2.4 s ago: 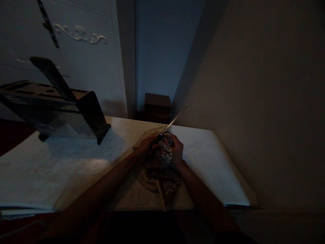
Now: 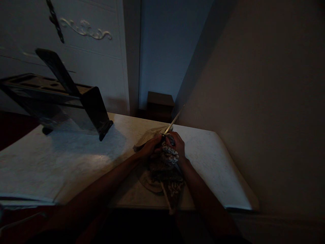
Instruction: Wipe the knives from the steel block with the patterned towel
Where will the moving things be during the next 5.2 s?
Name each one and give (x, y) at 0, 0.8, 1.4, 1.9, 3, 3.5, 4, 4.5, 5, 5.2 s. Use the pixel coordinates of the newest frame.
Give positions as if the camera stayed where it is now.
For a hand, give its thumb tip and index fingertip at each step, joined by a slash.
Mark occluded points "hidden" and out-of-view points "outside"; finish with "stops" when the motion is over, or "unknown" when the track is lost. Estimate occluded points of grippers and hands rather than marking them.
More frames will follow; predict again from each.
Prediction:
black-handled honing steel: (168, 129) (167, 122) (173, 123) (173, 126) (175, 123) (165, 122) (162, 118) stops
left hand: (162, 135)/(162, 147) (161, 133)/(160, 141) (161, 137)/(158, 137) (161, 139)/(158, 138) (161, 136)/(162, 150) (157, 130)/(160, 142) (160, 132)/(160, 135) (160, 137)/(159, 134) (162, 139)/(161, 138) (164, 136)/(163, 141)
right hand: (166, 138)/(165, 135) (167, 139)/(166, 134) (166, 140)/(165, 133) (166, 141)/(164, 134) (168, 141)/(166, 137) (174, 132)/(175, 130) (179, 129)/(174, 129) (161, 141)/(164, 134) (157, 146)/(162, 135) (162, 142)/(166, 134)

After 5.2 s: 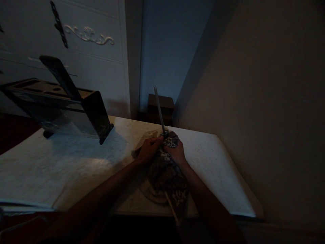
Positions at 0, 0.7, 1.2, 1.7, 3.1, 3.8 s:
black-handled honing steel: (162, 122) (169, 125) (172, 125) (177, 126) (176, 130) (161, 129)
brown patterned towel: (166, 173) (167, 174) (167, 174) (166, 174) (167, 172) (168, 161)
left hand: (164, 140)/(164, 145) (164, 144)/(166, 142) (164, 144)/(166, 143) (163, 145)/(165, 143) (157, 135)/(157, 134) (140, 125)/(138, 122)
right hand: (162, 146)/(167, 137) (167, 138)/(169, 138) (170, 136)/(169, 138) (168, 139)/(168, 138) (168, 137)/(168, 137) (179, 134)/(174, 135)

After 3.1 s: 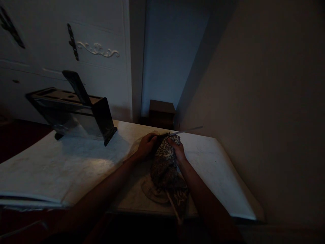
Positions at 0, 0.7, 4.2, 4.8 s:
black-handled honing steel: (175, 133) (160, 131) (55, 76) (64, 91)
brown patterned towel: (166, 173) (168, 163) (165, 154) (165, 156)
left hand: (157, 138)/(158, 136) (141, 127)/(140, 125) (41, 38)/(39, 35) (63, 75)/(59, 72)
right hand: (168, 139)/(168, 139) (178, 136)/(173, 138) (173, 137)/(170, 138) (173, 138)/(171, 138)

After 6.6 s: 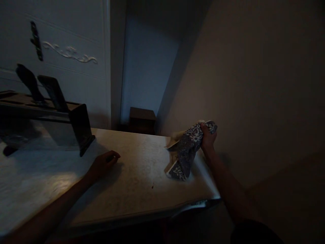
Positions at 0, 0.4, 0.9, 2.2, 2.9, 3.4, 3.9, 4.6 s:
black-handled honing steel: (34, 91) (34, 91) (34, 91) (34, 91) (34, 91) (34, 91) (34, 91) (69, 101)
brown patterned towel: (187, 149) (202, 156) hidden (201, 161) stops
steel knife block: (43, 127) (43, 127) (43, 127) (43, 127) (43, 127) (43, 127) (37, 130) (65, 137)
left hand: (118, 158)/(118, 158) (118, 157)/(118, 157) (117, 160)/(119, 160) (113, 162)/(117, 160) (114, 162)/(119, 160) (114, 161)/(120, 158) (113, 160)/(118, 157) (64, 158)/(64, 152)
right hand: (202, 125)/(203, 127) (201, 143)/(206, 141) unknown

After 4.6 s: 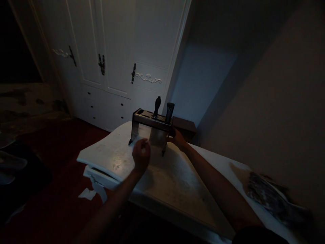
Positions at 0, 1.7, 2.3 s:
black-handled honing steel: (156, 109) (262, 140) (277, 142)
steel knife block: (151, 131) (247, 159) (260, 160)
left hand: (147, 145)/(147, 141) (217, 160)/(214, 157) (230, 160)/(225, 155)
right hand: (166, 140)/(168, 126) (263, 169)/(259, 163) (271, 172)/(270, 168)

